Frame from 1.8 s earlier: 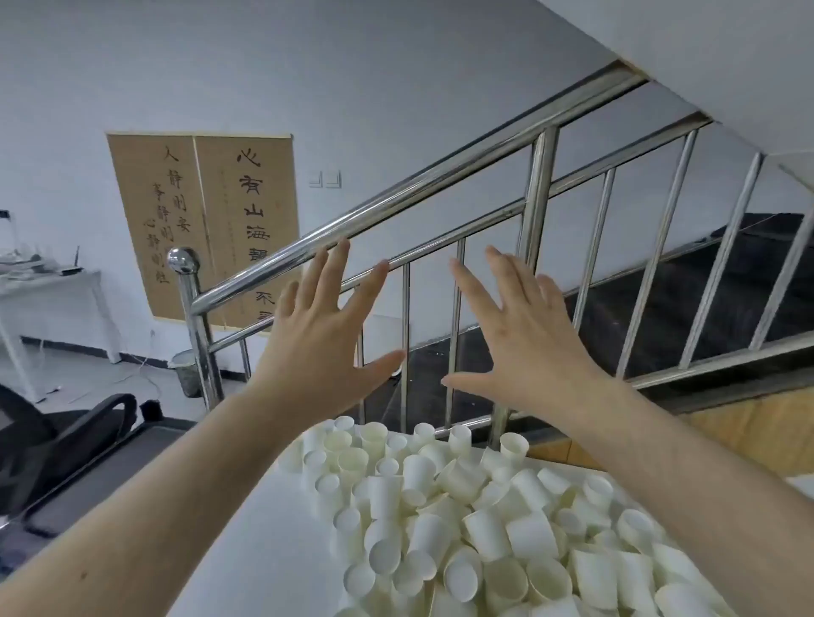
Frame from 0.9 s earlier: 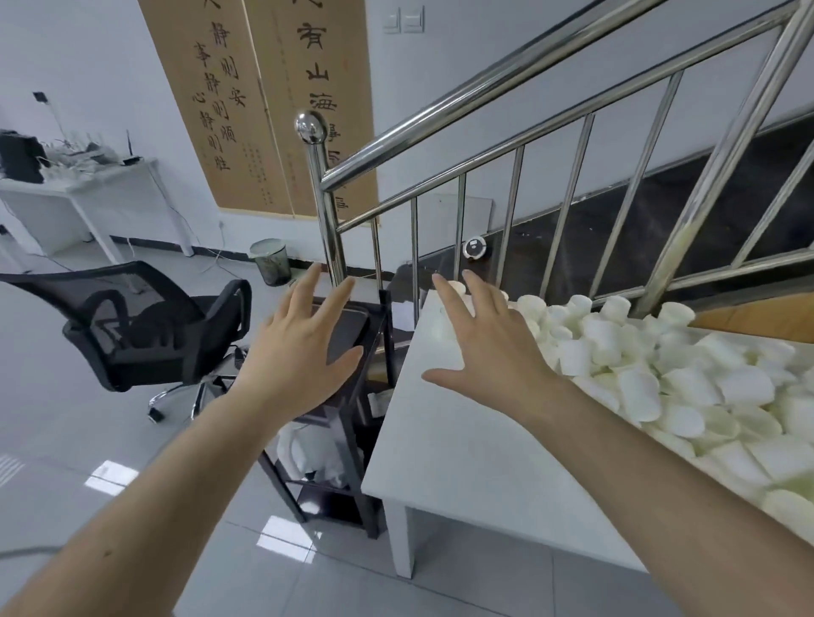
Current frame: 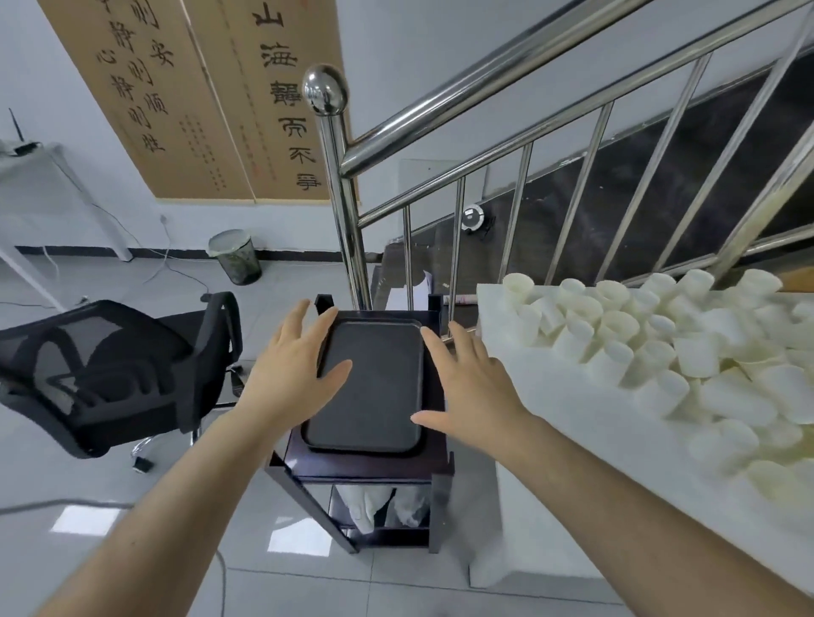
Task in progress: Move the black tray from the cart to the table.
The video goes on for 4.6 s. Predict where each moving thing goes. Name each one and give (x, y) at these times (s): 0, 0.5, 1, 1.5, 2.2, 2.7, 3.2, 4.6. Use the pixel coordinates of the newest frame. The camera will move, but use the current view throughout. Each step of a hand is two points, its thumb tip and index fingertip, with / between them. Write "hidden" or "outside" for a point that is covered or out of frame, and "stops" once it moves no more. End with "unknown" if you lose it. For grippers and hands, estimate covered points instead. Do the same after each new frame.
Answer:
black tray: (366, 385) (366, 385) (366, 385) (366, 385) (361, 377) (374, 396) (416, 471) (600, 499)
left hand: (348, 355)/(332, 299) (317, 338)/(326, 294) (351, 321)/(364, 292) (359, 332)/(381, 315) (370, 334)/(385, 317) (367, 328)/(384, 324) (375, 376)/(394, 367) (495, 436)/(509, 419)
right hand: (411, 412)/(424, 321) (343, 403)/(394, 342) (358, 380)/(413, 354) (358, 396)/(408, 422) (352, 435)/(371, 453) (390, 478)/(417, 478) (477, 576)/(493, 570) (716, 524)/(719, 511)

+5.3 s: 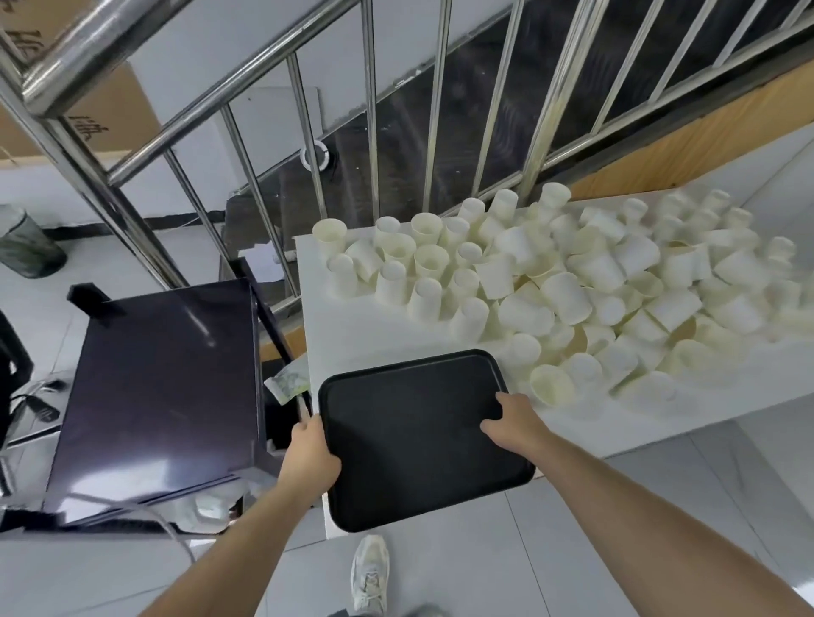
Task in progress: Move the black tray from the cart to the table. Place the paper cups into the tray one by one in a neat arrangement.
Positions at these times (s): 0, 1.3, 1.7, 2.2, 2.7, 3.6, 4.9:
white paper cup: (425, 299) (425, 299) (420, 301) (400, 307) (363, 321) (386, 307) (365, 326)
white paper cup: (519, 352) hidden hidden hidden (470, 312) (418, 303) (422, 320)
left hand: (320, 454)/(333, 430) (365, 347)/(346, 319) (375, 324)/(351, 303) (406, 305)/(372, 271) (372, 327)/(360, 293) (422, 309)/(391, 268) (373, 335)/(364, 295)
right hand: (484, 423)/(495, 397) (436, 312)/(435, 284) (427, 299)/(419, 286) (413, 291)/(401, 294) (466, 314)/(459, 296) (431, 284)/(422, 291) (424, 335)/(406, 299)

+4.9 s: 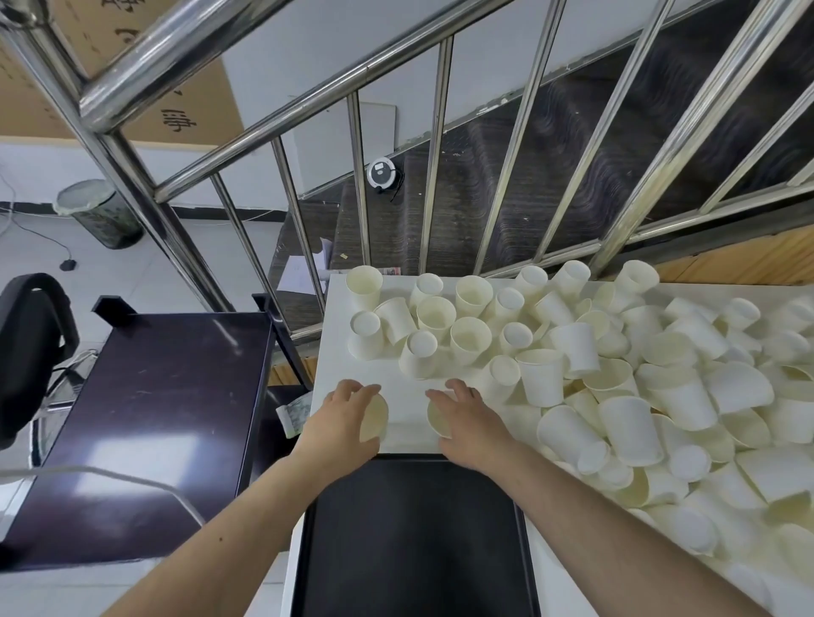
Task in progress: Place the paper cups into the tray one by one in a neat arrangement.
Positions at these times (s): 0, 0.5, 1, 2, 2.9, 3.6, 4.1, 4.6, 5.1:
white paper cup: (371, 417) (347, 476) stops
white paper cup: (441, 415) (396, 477) (389, 478) (395, 471) stops
white paper cup: (418, 354) (418, 354) (418, 354) (416, 352) (394, 380) (388, 385) (398, 390) (457, 438) (465, 475)
white paper cup: (469, 340) (469, 340) (469, 340) (469, 340) (469, 340) (444, 357) (443, 383) (496, 451) (500, 477)
left hand: (377, 430)/(379, 377) (356, 495)/(360, 426) (360, 504)/(360, 427) (377, 412)/(371, 372) (404, 389)/(382, 340) (394, 398)/(385, 340) (405, 405)/(393, 345) (463, 463)/(468, 393) (464, 503)/(479, 434)
right hand: (440, 436)/(428, 384) (397, 493)/(384, 433) (382, 503)/(380, 430) (424, 357)/(428, 351) (439, 361)/(445, 363) (450, 369)/(452, 372) (445, 400)/(432, 352) (500, 468)/(489, 411) (497, 500)/(488, 433)

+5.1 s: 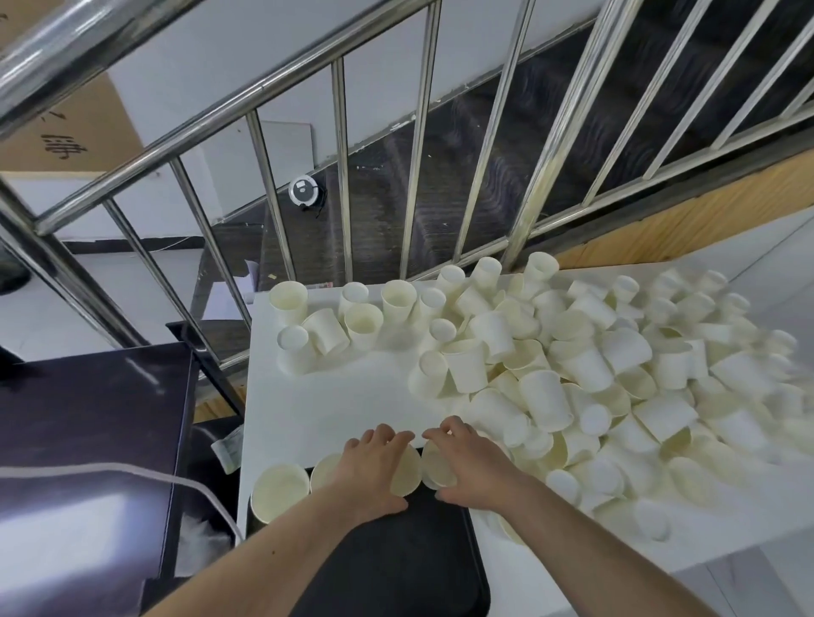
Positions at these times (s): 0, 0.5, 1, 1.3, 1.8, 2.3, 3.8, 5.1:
white paper cup: (295, 347) (295, 347) (295, 347) (295, 347) (301, 346) (311, 375) (284, 392) (268, 463)
white paper cup: (327, 331) (327, 331) (327, 331) (327, 331) (327, 331) (327, 331) (339, 382) (347, 453)
left hand: (406, 496)/(414, 428) (410, 495)/(409, 426) (329, 399)/(319, 370) (295, 370)/(280, 336) (301, 349)/(293, 322) (313, 386)/(298, 364) (293, 410)/(271, 372) (275, 493)/(268, 423)
right hand: (436, 486)/(422, 426) (431, 492)/(416, 423) (382, 382)/(379, 358) (350, 379)/(343, 358) (346, 379)/(343, 364) (333, 366)/(327, 371) (349, 403)/(339, 350) (322, 491)/(310, 426)

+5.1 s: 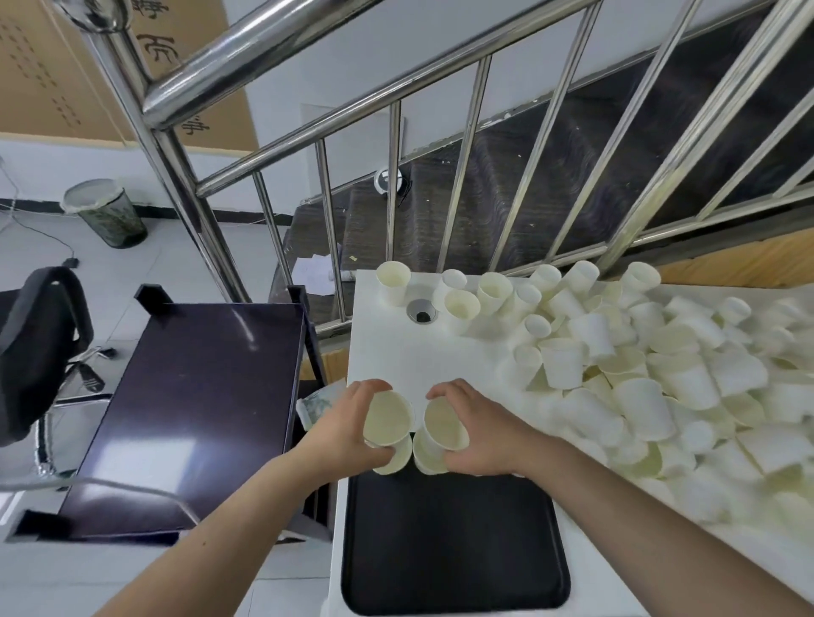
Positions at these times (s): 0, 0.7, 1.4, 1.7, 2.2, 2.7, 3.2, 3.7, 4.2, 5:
white paper cup: (384, 419) (391, 446) (379, 446) stops
white paper cup: (444, 425) (434, 448) stops
white paper cup: (393, 281) (393, 281) (393, 281) (393, 281) (393, 281) (398, 279) (426, 306) (499, 401) (507, 445) (494, 449)
white paper cup: (460, 309) (460, 309) (460, 309) (460, 309) (458, 304) (460, 311) (486, 325) (553, 405) (543, 443) (532, 452)
left hand: (396, 444)/(392, 382) (401, 469)/(393, 402) (400, 402)/(397, 367) (411, 345)/(401, 319) (413, 301)/(400, 265) (409, 285)/(402, 250) (441, 311)/(429, 276) (517, 418)/(513, 361) (510, 460)/(521, 406) (504, 452)/(498, 402)
right hand: (438, 450)/(427, 392) (432, 471)/(423, 409) (439, 411)/(439, 368) (461, 347)/(468, 315) (452, 314)/(467, 277) (460, 320)/(466, 277) (490, 338)/(481, 295) (559, 424)/(537, 367) (550, 466)/(530, 404) (536, 465)/(519, 407)

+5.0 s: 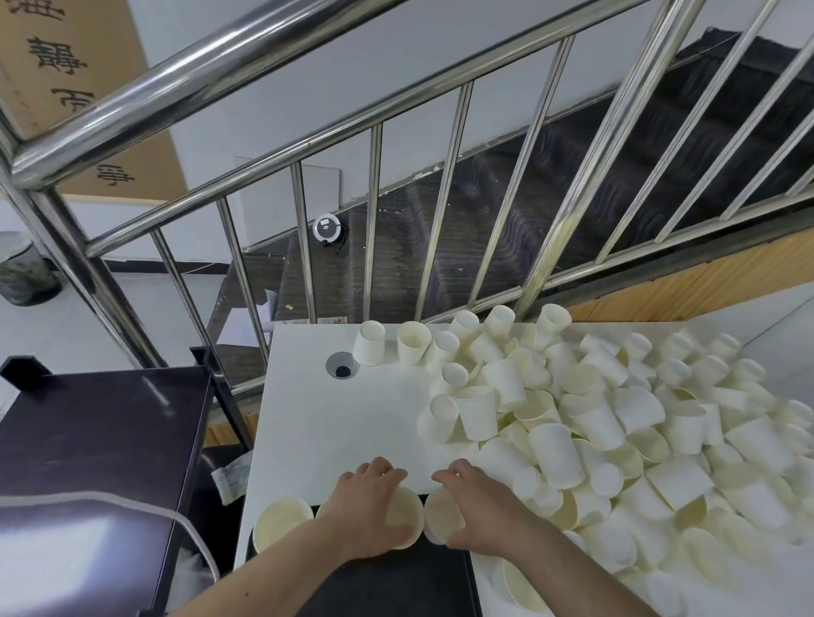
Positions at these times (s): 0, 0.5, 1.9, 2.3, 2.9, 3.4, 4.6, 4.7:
white paper cup: (370, 342) (370, 342) (368, 360) (360, 368) (338, 373) (319, 391) (295, 522) (296, 521)
white paper cup: (412, 342) (412, 342) (412, 342) (412, 342) (406, 342) (382, 367) (335, 525) (335, 525)
left hand: (411, 520)/(409, 462) (379, 389)/(368, 359) (374, 359)/(357, 342) (369, 379)/(356, 332) (346, 380)/(337, 340) (335, 401)/(318, 351) (299, 555)/(297, 479) (299, 549)/(299, 480)
right hand: (447, 530)/(430, 465) (405, 418)/(400, 377) (389, 355)/(383, 359) (392, 367)/(367, 365) (412, 349)/(394, 328) (385, 379)/(365, 344) (338, 546)/(334, 483) (340, 545)/(335, 488)

